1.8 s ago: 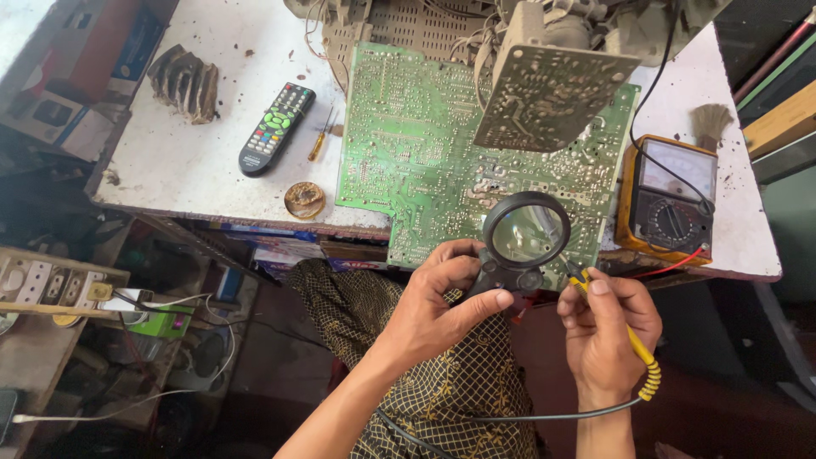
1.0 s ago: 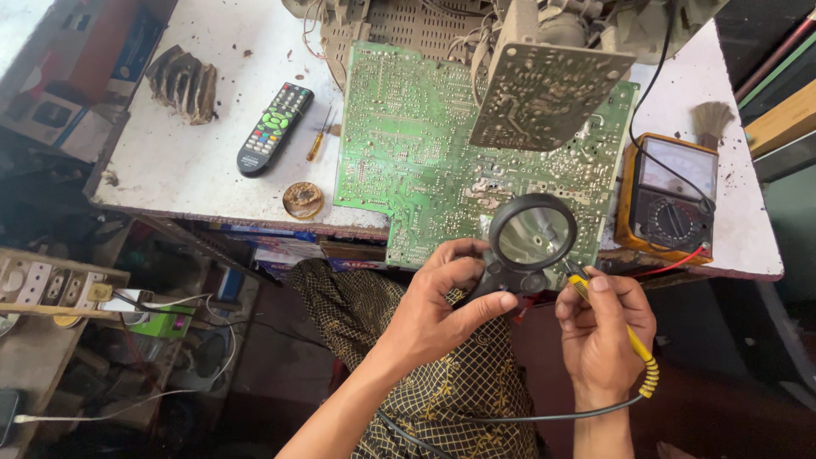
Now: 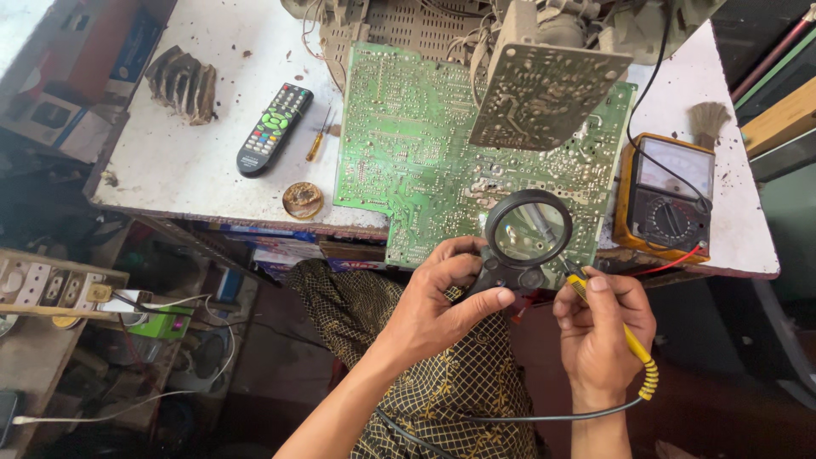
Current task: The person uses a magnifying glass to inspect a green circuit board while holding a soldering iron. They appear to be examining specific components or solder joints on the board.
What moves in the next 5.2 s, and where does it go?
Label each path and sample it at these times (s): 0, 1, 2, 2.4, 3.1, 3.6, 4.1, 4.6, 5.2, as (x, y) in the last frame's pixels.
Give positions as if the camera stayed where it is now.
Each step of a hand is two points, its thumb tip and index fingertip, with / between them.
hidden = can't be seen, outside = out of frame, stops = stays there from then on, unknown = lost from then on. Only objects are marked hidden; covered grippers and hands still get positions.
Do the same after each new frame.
black magnifying glass: (520, 251) (520, 250) (541, 251) stops
yellow soldering iron: (603, 306) (666, 256) (613, 320) (613, 317) (608, 317) (606, 317) (606, 317) (633, 327) (627, 317)
left hand: (507, 299)/(494, 277) (507, 299)/(494, 279) (525, 301)/(512, 282) (525, 301)/(514, 282) (525, 301)/(515, 278) (525, 299)/(516, 280) (524, 300)/(516, 281) stops
right hand: (599, 281)/(592, 277) (645, 231)/(639, 232) (594, 292)/(606, 285) (594, 288)/(605, 280) (586, 290)/(597, 276) (587, 288)/(597, 277) (587, 288)/(597, 280) (620, 300)/(626, 296) (625, 291)/(617, 289)

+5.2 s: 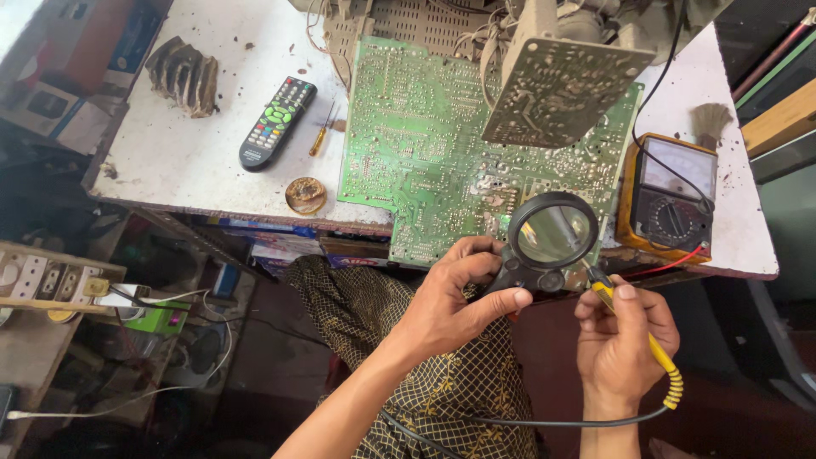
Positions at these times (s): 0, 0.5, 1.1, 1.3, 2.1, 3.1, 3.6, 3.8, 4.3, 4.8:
yellow soldering iron: (627, 316) (624, 318) (618, 320) (620, 320) (620, 320) (626, 320) (650, 337) (632, 333) (612, 330) (620, 325)
right hand: (626, 291)/(617, 288) (621, 293)/(616, 292) (618, 290)/(607, 293) (621, 293)/(612, 292) (621, 293)/(611, 292) (629, 295)/(622, 293) (638, 310)/(637, 305) (613, 310)/(620, 300) (592, 302)/(606, 287) (601, 298)/(613, 288)

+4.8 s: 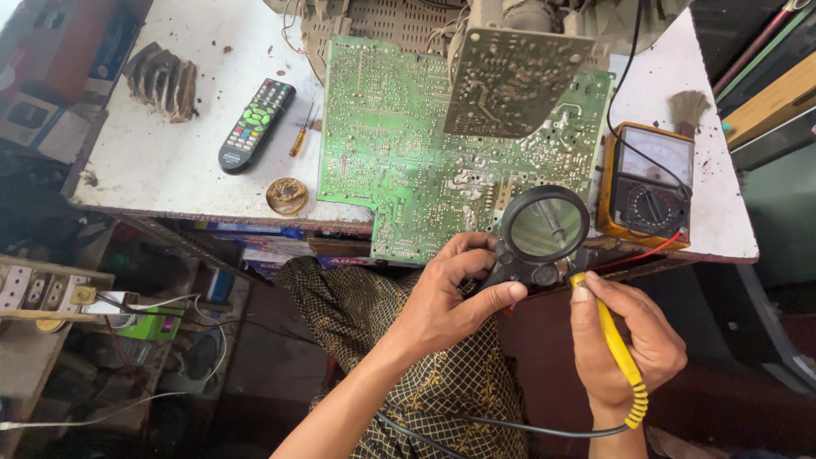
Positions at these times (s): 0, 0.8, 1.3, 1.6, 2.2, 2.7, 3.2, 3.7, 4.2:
black magnifying glass: (534, 246) (536, 246) (543, 251) (541, 250) (542, 251) (541, 255) stops
yellow soldering iron: (603, 314) (608, 312) (626, 328) (613, 321) (609, 321) (628, 333) (632, 342) (628, 338) (616, 327)
left hand: (519, 293)/(503, 278) (520, 294)/(505, 279) (527, 300)/(513, 279) (524, 299)/(510, 280) (526, 300)/(511, 282) (525, 303)/(510, 285) (530, 309)/(514, 287) stops
right hand: (583, 287)/(595, 277) (592, 287)/(600, 281) (609, 301)/(612, 296) (594, 297)/(602, 288) (590, 294)/(601, 284) (610, 307)/(615, 303) (620, 319)/(619, 315) (615, 314)/(617, 308) (598, 301)/(604, 293)

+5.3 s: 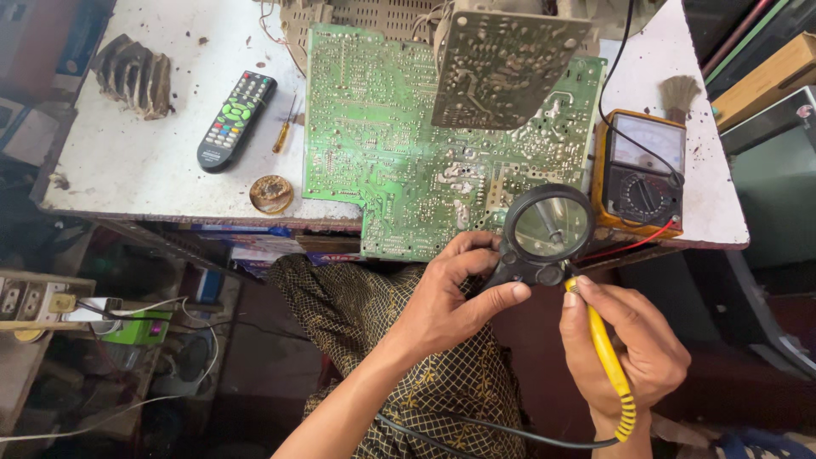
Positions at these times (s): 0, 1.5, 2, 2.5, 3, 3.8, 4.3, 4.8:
yellow soldering iron: (594, 319) (614, 318) (605, 318) (601, 319) (597, 318) (599, 319) (607, 325) (606, 325)
right hand: (574, 290)/(584, 281) (595, 292)/(602, 281) (587, 290)/(596, 285) (583, 291)/(594, 283) (581, 289)/(594, 279) (581, 288)/(593, 281) (592, 301)/(601, 294) (589, 300)/(597, 291)

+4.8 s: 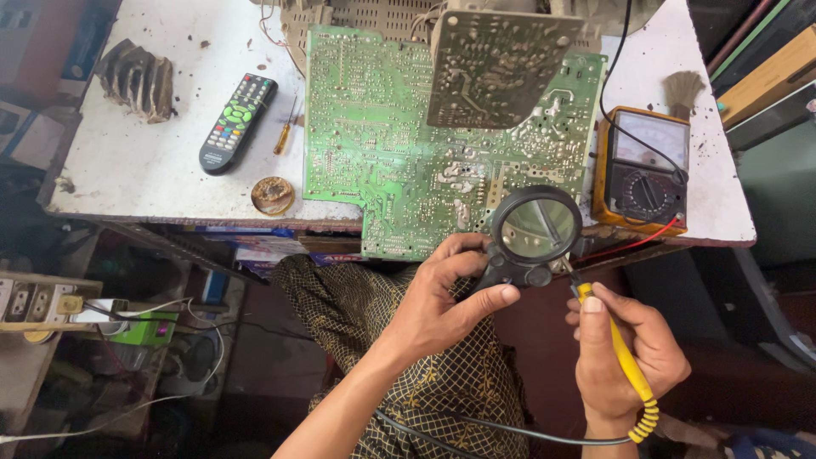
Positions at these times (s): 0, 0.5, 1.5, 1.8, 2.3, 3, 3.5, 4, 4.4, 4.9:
black magnifying glass: (527, 247) (547, 243) (556, 247) (553, 247) (566, 253) (562, 253) (474, 274) (347, 282) (198, 248) (250, 162)
yellow soldering iron: (609, 324) (650, 327) (652, 325) (685, 321) (724, 302) (711, 270) (663, 249) (687, 214) (575, 318) (305, 171)
yellow analog multimeter: (644, 170) (644, 170) (644, 170) (644, 170) (644, 170) (644, 170) (643, 168) (644, 134) hidden hidden
left hand: (513, 297)/(503, 275) (533, 296)/(517, 274) (540, 298)/(525, 274) (538, 296)/(524, 271) (549, 299)/(535, 280) (545, 299)/(530, 280) (469, 318)/(469, 297) (361, 322)/(361, 307) (281, 258)/(243, 254) (313, 198)/(262, 189)
right hand: (592, 299)/(600, 290) (649, 301)/(644, 302) (642, 299)/(639, 295) (696, 309)/(694, 294) (760, 294)/(716, 271) (658, 241)/(704, 239) (592, 220)/(683, 205) (624, 184)/(693, 169) (530, 334)/(529, 294) (290, 191)/(283, 175)

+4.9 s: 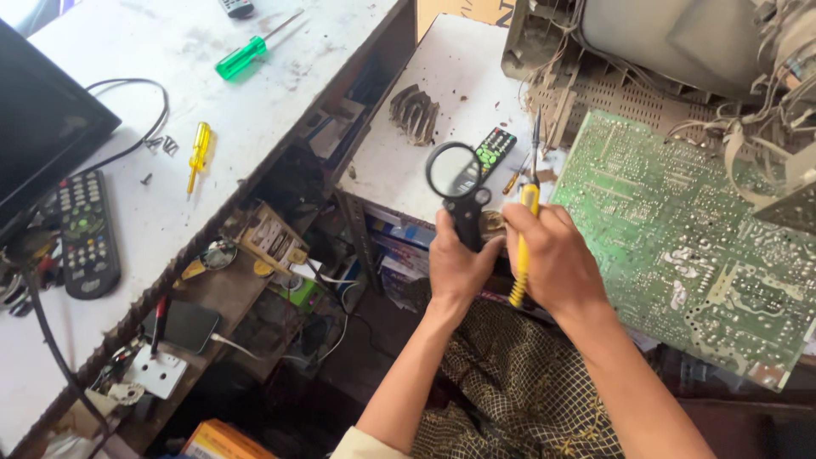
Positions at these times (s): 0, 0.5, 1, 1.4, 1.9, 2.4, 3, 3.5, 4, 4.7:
black magnifying glass: (460, 193) (349, 238) (346, 257) (374, 269) (505, 279) (528, 291) (519, 292) (515, 282) (510, 282) (502, 282)
yellow soldering iron: (527, 214) (497, 176) (504, 259) (649, 393) (711, 424) (729, 429) outside outside outside outside
small round flux tin: (491, 224) (405, 251) (407, 260) (436, 278) (572, 316) (607, 337) (605, 336) (602, 326) (595, 325) (586, 324)
small amber-handled screwdriver: (515, 177) (537, 240) (560, 307) (580, 362) (633, 367) (646, 377) outside (793, 350) stops
left hand: (501, 236)/(459, 215) (418, 264)/(378, 244) (419, 277)/(380, 255) (448, 296)/(410, 271) (579, 340)/(533, 289) (607, 360)/(558, 304) (591, 359)/(552, 306) (587, 347)/(545, 296) (582, 347)/(539, 298) (573, 346)/(531, 299)
right hand: (506, 226)/(507, 212) (491, 191)/(493, 179) (483, 274)/(487, 251) (582, 374)/(610, 382) (638, 380)/(679, 394) (664, 393)/(702, 412) outside (788, 361)/outside (782, 364)/outside (792, 363)/outside

